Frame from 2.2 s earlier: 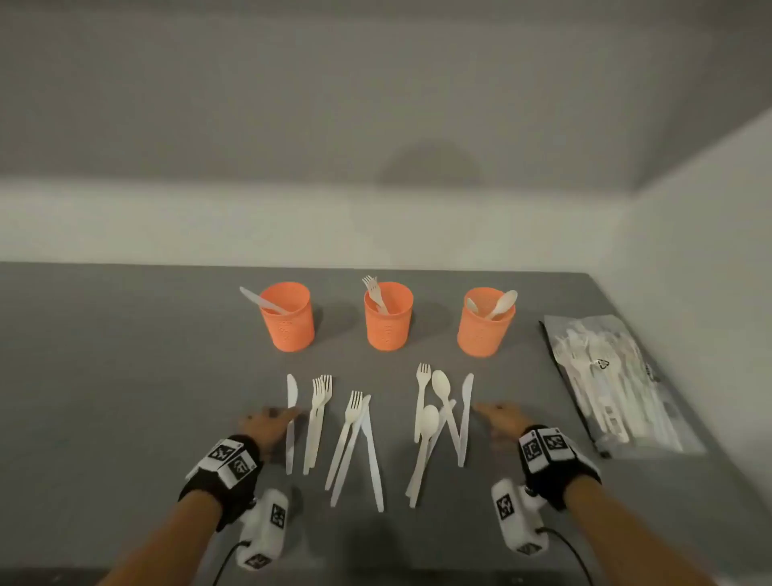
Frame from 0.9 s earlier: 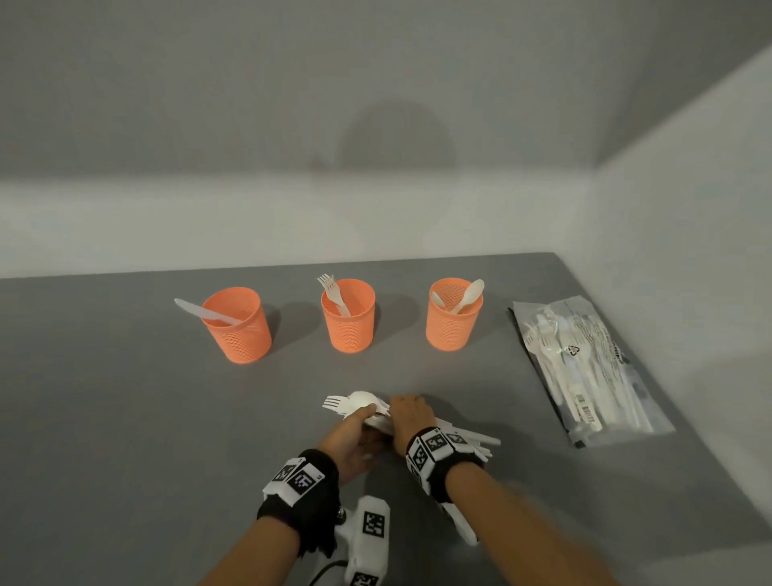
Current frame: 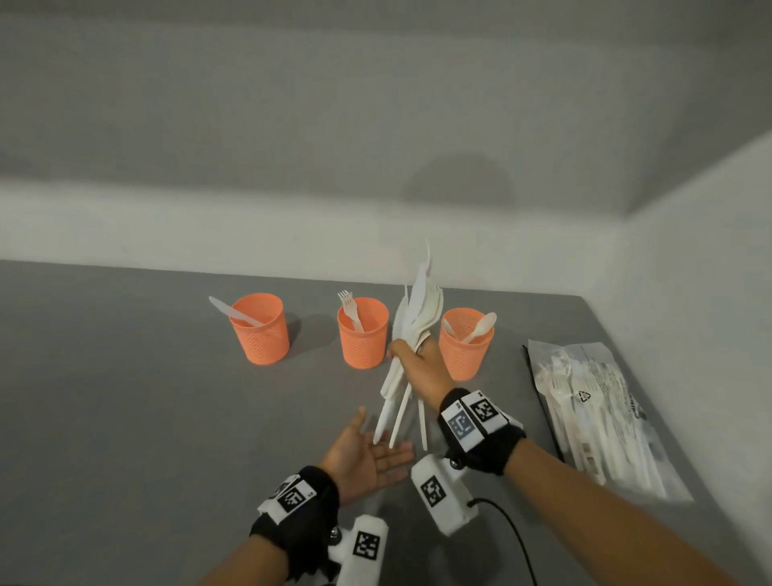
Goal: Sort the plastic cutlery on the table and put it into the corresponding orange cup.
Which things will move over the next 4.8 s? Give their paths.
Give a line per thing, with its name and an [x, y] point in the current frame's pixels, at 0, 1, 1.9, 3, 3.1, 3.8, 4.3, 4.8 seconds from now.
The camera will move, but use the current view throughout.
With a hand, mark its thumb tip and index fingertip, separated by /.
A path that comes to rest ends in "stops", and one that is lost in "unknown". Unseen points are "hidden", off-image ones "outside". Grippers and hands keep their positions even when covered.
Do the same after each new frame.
bunch of white plastic cutlery: [410, 348] [359, 291] [332, 298] [336, 313] stops
bunch of white plastic knives: hidden hidden hidden hidden [309, 294] [286, 290] [294, 291] [289, 270]
left hand: [365, 405]/[400, 434] [333, 314]/[363, 313] [355, 335]/[355, 344] [322, 287]/[322, 299] [311, 281]/[319, 295] [316, 268]/[317, 283] [316, 273]/[322, 293] [301, 267]/[311, 281]
right hand: [392, 349]/[393, 350] [334, 294]/[339, 282] [298, 305]/[299, 322] [317, 304]/[311, 312] [322, 305]/[313, 309] [317, 310]/[304, 313] [319, 303]/[312, 309] [318, 303]/[317, 313]

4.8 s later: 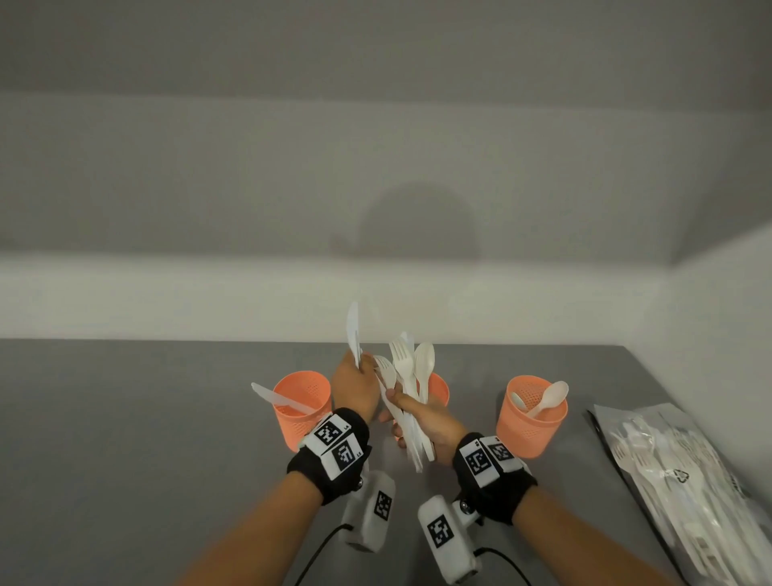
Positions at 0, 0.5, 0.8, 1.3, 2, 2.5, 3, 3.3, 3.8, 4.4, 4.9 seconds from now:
bunch of white plastic cutlery: [411, 401] [420, 396] [411, 398] [406, 390] [402, 382] [403, 384] [404, 396] [419, 402] [419, 405] [424, 406] [425, 398]
bunch of white plastic knives: [355, 356] [337, 344] [364, 345] [354, 341] [273, 296] [302, 367] [309, 380] stops
left hand: [361, 348]/[372, 362] [369, 334]/[367, 338] [394, 340]/[375, 357] [380, 330]/[376, 343] [296, 273]/[295, 305] [319, 339]/[314, 342] [392, 356]/[389, 374] [403, 374]/[409, 388] [403, 376]/[410, 386] [393, 383]/[406, 395] [419, 375]/[418, 390]
right hand: [385, 390]/[383, 401] [392, 399]/[397, 393] [388, 409]/[380, 409] [386, 375]/[381, 391] [378, 370]/[391, 390] [378, 375]/[385, 384] [390, 375]/[384, 396] [411, 378]/[399, 408] [416, 381]/[398, 407] [414, 390]/[399, 407] [418, 380]/[401, 391]

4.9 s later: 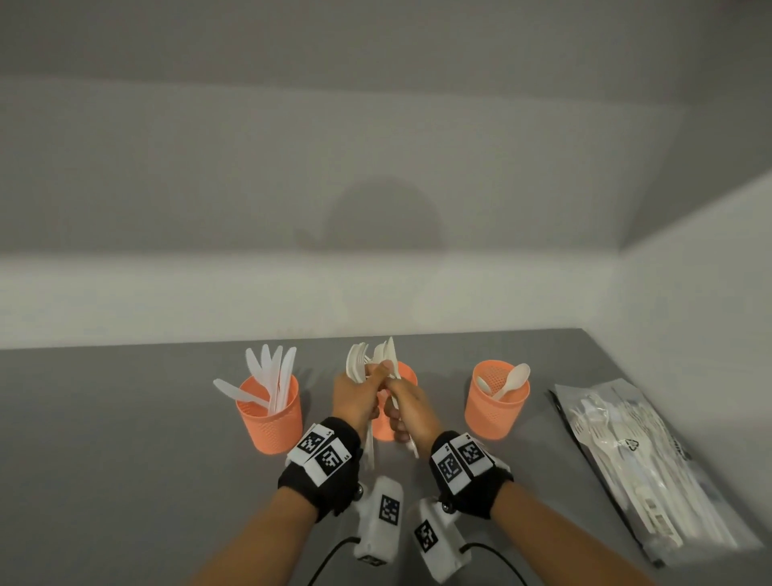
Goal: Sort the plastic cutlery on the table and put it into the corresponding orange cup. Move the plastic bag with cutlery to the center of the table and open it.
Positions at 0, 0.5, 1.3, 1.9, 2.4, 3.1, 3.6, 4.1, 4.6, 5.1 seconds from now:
bunch of white plastic forks: [362, 387] [362, 385] [368, 348] [384, 375] [394, 374] [387, 373] stops
bunch of white plastic spoons: hidden [413, 386] [522, 348] [493, 371] [492, 377] stops
left hand: [386, 365]/[385, 379] [361, 365]/[371, 373] [379, 297]/[387, 328] [411, 357]/[410, 362] [404, 350]/[407, 350] unknown
right hand: [384, 369]/[368, 381] [410, 374]/[393, 378] [505, 330]/[521, 345] [491, 355]/[484, 347] [497, 347]/[484, 347] unknown

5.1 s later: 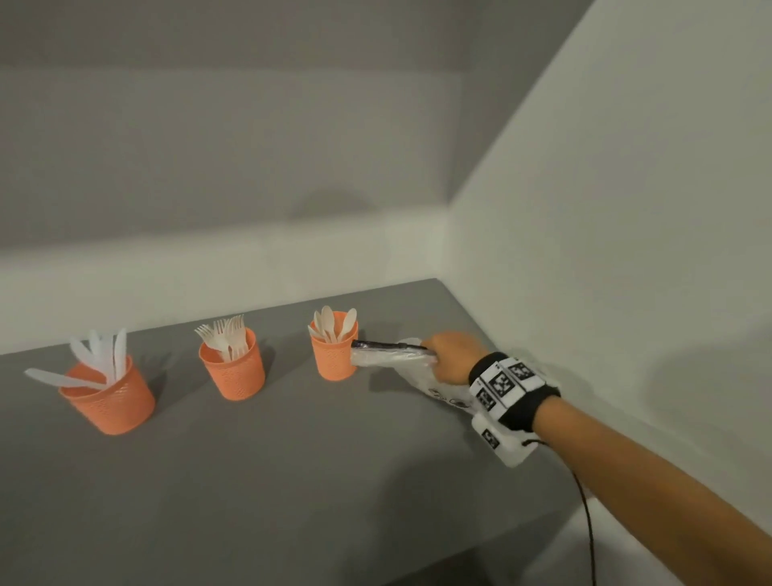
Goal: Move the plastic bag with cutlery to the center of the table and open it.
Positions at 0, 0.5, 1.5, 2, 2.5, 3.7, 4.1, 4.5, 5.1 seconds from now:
clear plastic zip bag: hidden hidden [200, 459] [199, 446] [218, 438] [230, 453] [241, 455] [246, 457] [244, 462]

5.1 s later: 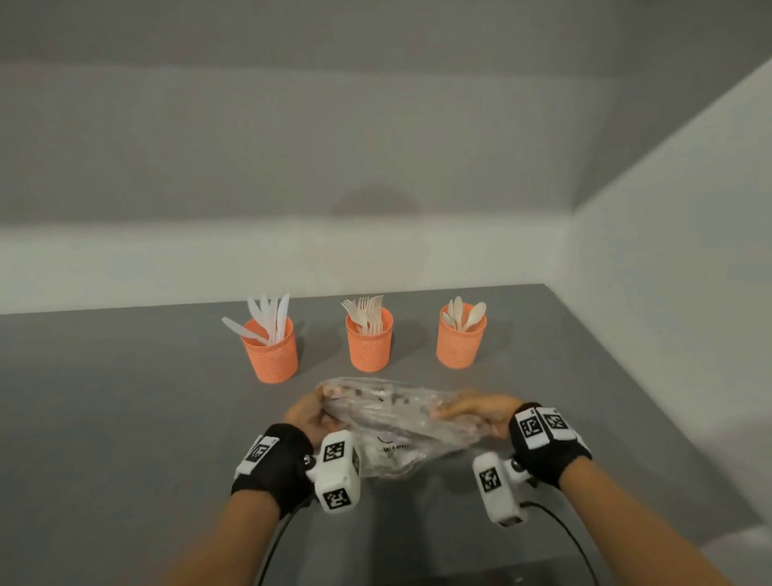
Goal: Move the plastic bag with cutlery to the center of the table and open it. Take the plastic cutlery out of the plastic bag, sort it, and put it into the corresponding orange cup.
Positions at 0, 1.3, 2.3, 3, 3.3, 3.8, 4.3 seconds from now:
left hand: [340, 391]/[350, 395] [378, 394]/[362, 403] [339, 469]/[351, 442] [355, 408]/[349, 416] [351, 405]/[345, 417] [357, 426]/[349, 383] [358, 419]/[362, 369]
right hand: [425, 412]/[422, 410] [413, 399]/[442, 416] [450, 434]/[418, 410] [435, 409]/[440, 419] [440, 411]/[433, 403] [436, 432]/[434, 402] [402, 445]/[401, 410]

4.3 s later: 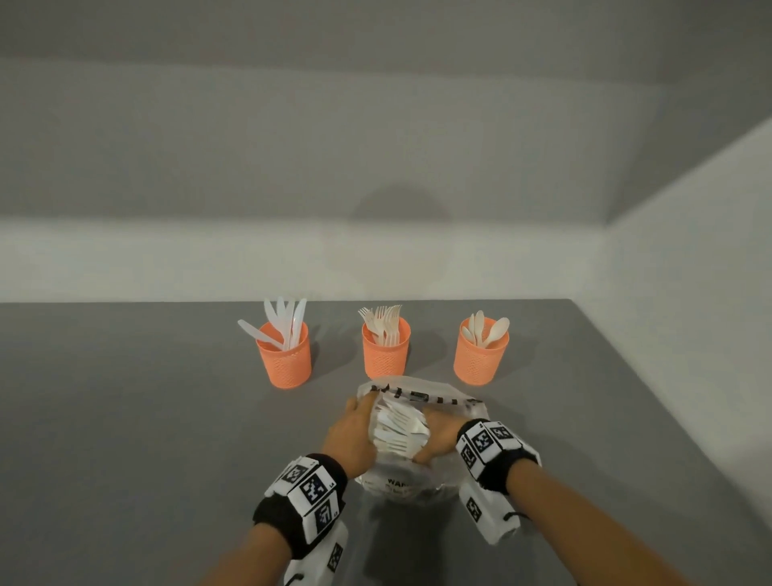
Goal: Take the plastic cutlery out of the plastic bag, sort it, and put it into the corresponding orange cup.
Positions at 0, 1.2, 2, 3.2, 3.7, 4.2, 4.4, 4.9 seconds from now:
clear plastic zip bag: [413, 445] [424, 439] [560, 409] [569, 411] [545, 374] stops
bundle of white plastic knives and spoons: [399, 428] [423, 419] [527, 396] [545, 403] [533, 334] [410, 312] [389, 319] [356, 334]
left hand: [370, 435]/[376, 382] [379, 428]/[390, 385] [491, 392]/[500, 364] [511, 398]/[518, 371] [486, 357]/[498, 367] [374, 323]/[414, 343] [392, 328]/[385, 333] [376, 317]/[378, 325]
right hand: [414, 464]/[415, 426] [429, 453]/[432, 419] [536, 427]/[541, 406] [551, 431]/[549, 415] [510, 338]/[513, 338] [384, 324]/[388, 319] [367, 320]/[370, 312] [340, 360]/[345, 340]

